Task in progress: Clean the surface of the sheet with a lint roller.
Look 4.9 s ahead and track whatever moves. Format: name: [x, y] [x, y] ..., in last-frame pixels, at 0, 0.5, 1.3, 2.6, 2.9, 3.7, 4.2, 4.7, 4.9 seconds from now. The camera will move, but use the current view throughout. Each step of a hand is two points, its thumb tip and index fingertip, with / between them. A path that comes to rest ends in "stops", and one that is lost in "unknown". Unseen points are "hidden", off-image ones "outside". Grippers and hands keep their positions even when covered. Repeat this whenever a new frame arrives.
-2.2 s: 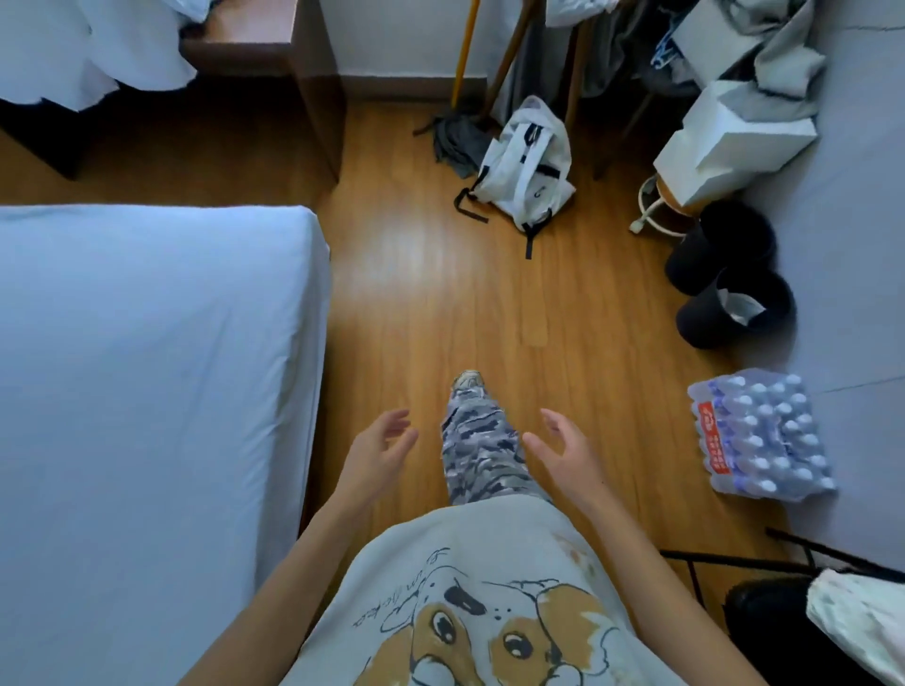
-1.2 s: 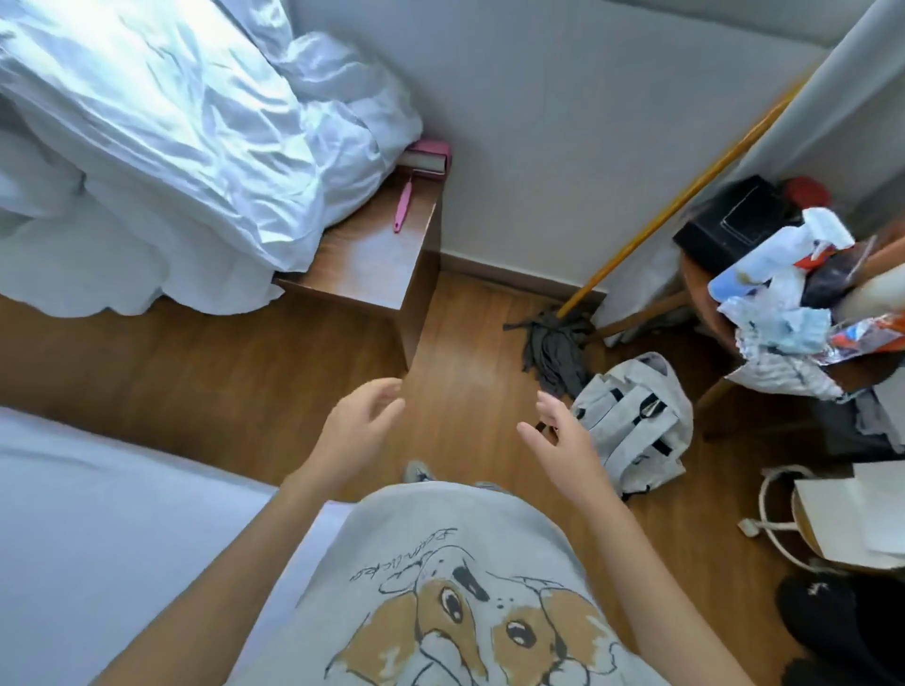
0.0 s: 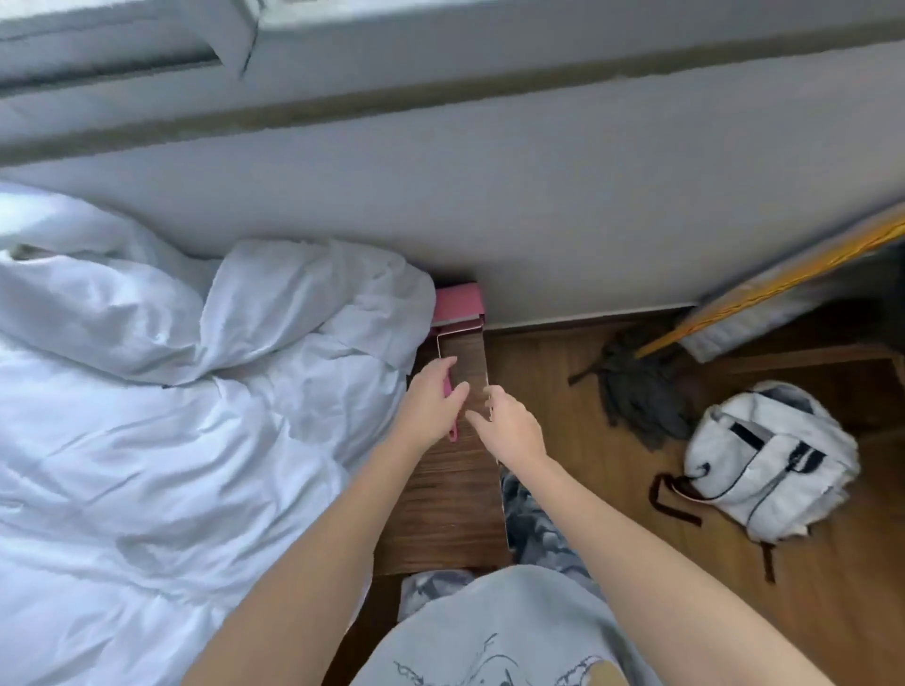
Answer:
lint roller with pink handle: [452, 331] [447, 322] [472, 364] [513, 418] [505, 468] outside outside outside outside
pink lint roller cover: [457, 303] [457, 303] [456, 345] [430, 387] [423, 394] [423, 394] [423, 394] hidden hidden
left hand: [464, 382]/[453, 355] [431, 352]/[418, 317] [444, 380]/[433, 345] [454, 403]/[403, 384] [429, 481]/[385, 466] outside outside outside outside
right hand: [467, 408]/[483, 386] [440, 396]/[453, 382] [506, 423]/[511, 417] [598, 446]/[604, 440] [600, 491]/[603, 486] outside outside outside outside

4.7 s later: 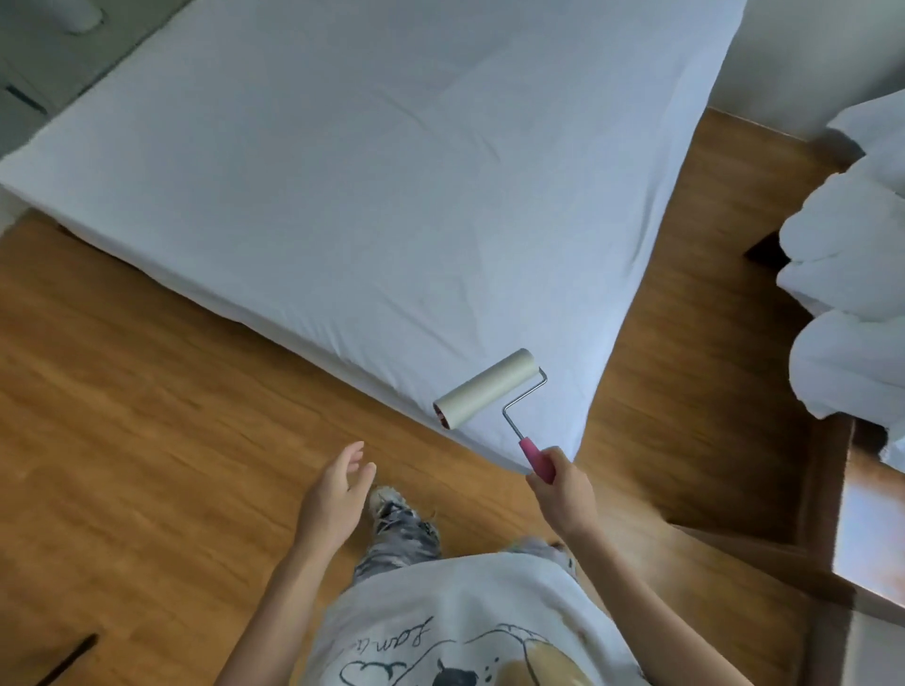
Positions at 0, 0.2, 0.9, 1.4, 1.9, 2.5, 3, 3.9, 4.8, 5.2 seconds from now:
lint roller with pink handle: [488, 389] [442, 345] [437, 291] [465, 258] [480, 264] [485, 323] [488, 338] [486, 317] [430, 247] [433, 254]
left hand: [369, 461]/[364, 440] [316, 401]/[316, 380] [368, 294]/[368, 281] [386, 280]/[386, 265] [402, 300]/[391, 278] [408, 299]/[391, 279] [409, 302]/[392, 282] [405, 300]/[392, 281] [384, 288]/[379, 274] [384, 289]/[379, 273]
right hand: [533, 477]/[539, 475] [468, 425]/[477, 428] [438, 337]/[439, 341] [458, 300]/[460, 300] [480, 303]/[485, 297] [486, 360]/[490, 352] [488, 371]/[493, 364] [488, 352]/[492, 346] [442, 275]/[443, 276] [444, 284]/[446, 285]

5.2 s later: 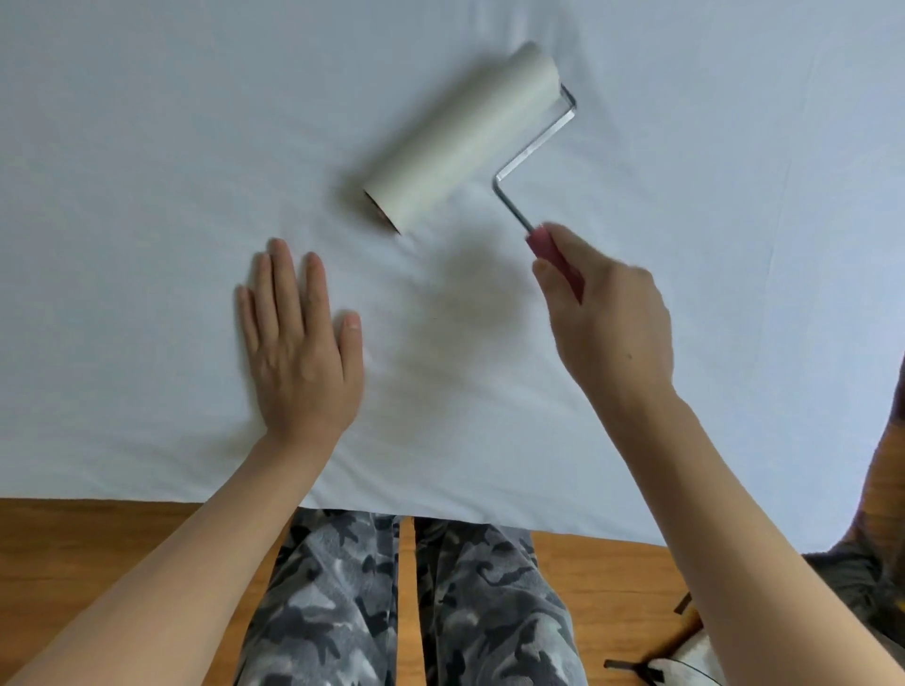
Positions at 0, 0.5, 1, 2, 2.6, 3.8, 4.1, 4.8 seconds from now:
lint roller with pink handle: [464, 139] [616, 360] [460, 136] [534, 317] [298, 129] [426, 393] [197, 245] [334, 342]
left hand: [343, 303]/[302, 253] [341, 304]/[303, 253] [320, 314]/[276, 259] [246, 327]/[193, 278] [254, 330]/[200, 279] [187, 378]/[140, 326] [151, 389]/[109, 341] [183, 386]/[105, 338]
right hand: [546, 254]/[540, 241] [682, 476]/[674, 437] [540, 247]/[537, 230] [615, 415]/[610, 384] [408, 225]/[398, 221] [506, 483]/[498, 459] [314, 340]/[307, 321] [427, 443]/[416, 415]

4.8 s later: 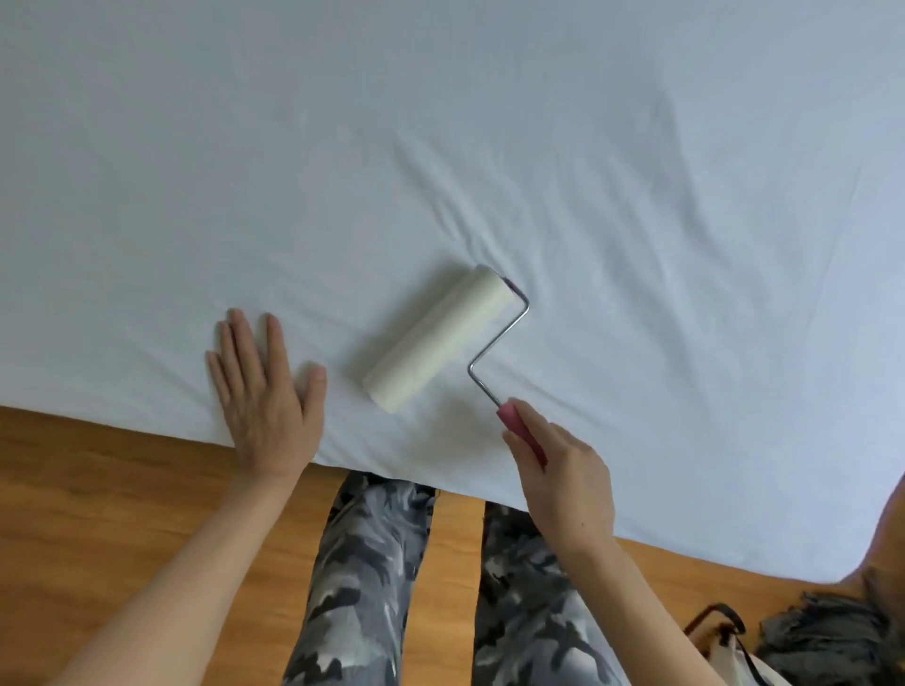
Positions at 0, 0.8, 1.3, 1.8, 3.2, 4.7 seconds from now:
lint roller with pink handle: [440, 339] [764, 309] [751, 50] [874, 411] outside hidden
left hand: [312, 360]/[259, 314] [644, 258]/[627, 208] [638, 264]/[609, 215] [697, 468]/[673, 390] outside unknown
right hand: [509, 431]/[500, 407] [809, 410]/[791, 387] [770, 159]/[744, 150] outside/[892, 491] unknown

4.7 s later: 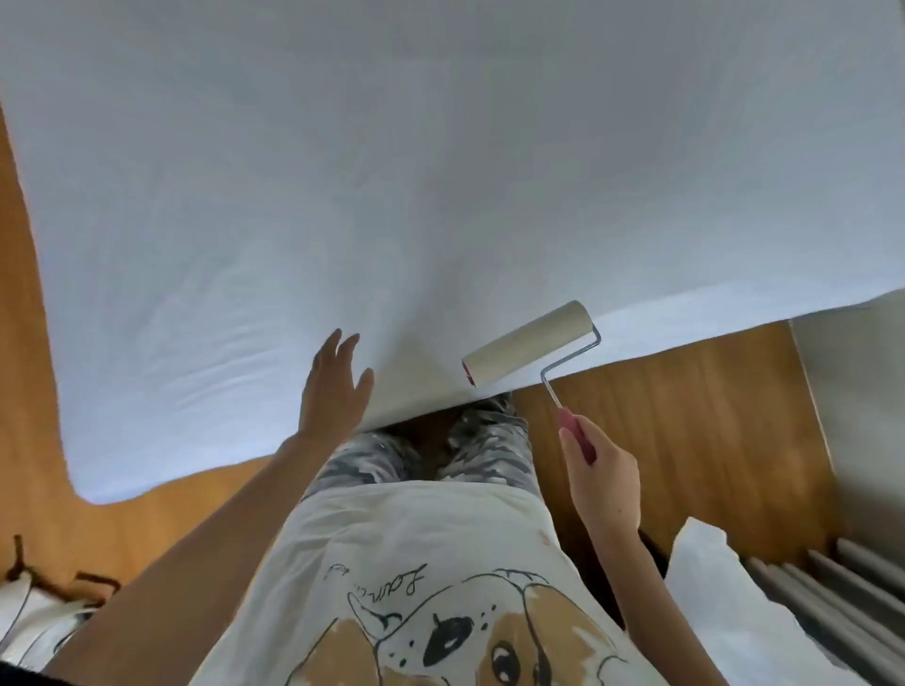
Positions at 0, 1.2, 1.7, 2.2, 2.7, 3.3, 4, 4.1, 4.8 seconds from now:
lint roller with pink handle: [529, 344] [388, 329] [318, 285] [434, 351] [363, 307] [414, 333] [446, 312] [424, 292] [436, 302]
left hand: [366, 369]/[352, 335] [321, 344]/[313, 326] [323, 345]/[308, 326] [324, 345]/[304, 329] [348, 356]/[325, 342] [349, 354]/[325, 341] [395, 321]/[383, 301] [385, 325]/[371, 306] [378, 332]/[361, 315]
right hand: [562, 430]/[559, 417] [421, 359]/[424, 361] [357, 312]/[365, 318] [459, 376]/[464, 381] [401, 328]/[408, 336] [450, 353]/[453, 357] [480, 340]/[479, 343] [458, 319]/[459, 326] [470, 332]/[470, 335]

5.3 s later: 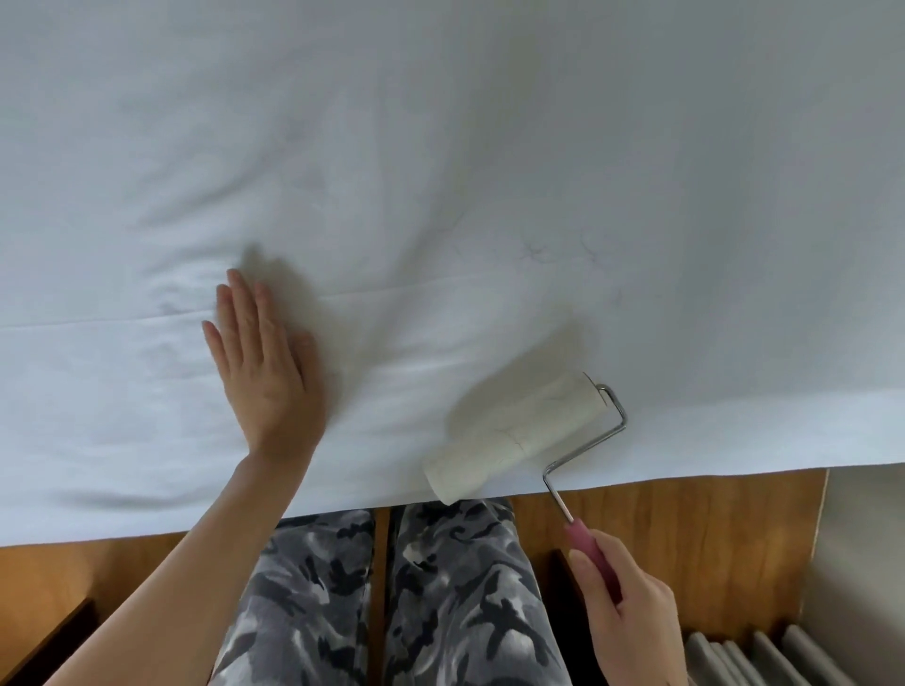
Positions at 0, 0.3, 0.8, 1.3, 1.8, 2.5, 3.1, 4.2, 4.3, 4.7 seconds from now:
lint roller with pink handle: [515, 438] [530, 396] [462, 97] [508, 270] [501, 254] [475, 182] [631, 397] [639, 301] [639, 366] [710, 441]
left hand: [287, 328]/[247, 279] [373, 314]/[348, 261] [369, 315]/[346, 262] [371, 314]/[347, 263] [371, 317]/[350, 266] [377, 318]/[350, 263] [515, 304]/[501, 247] [515, 333]/[492, 274] [526, 366]/[506, 306] [553, 505]/[546, 434]
right hand: [563, 566]/[565, 542] [545, 517]/[547, 523] [487, 209]/[486, 243] [531, 386]/[527, 399] [524, 366]/[519, 377] [505, 301]/[501, 319] [648, 513]/[645, 519] [657, 413]/[639, 415] [662, 478]/[649, 477] [739, 579]/[739, 570]

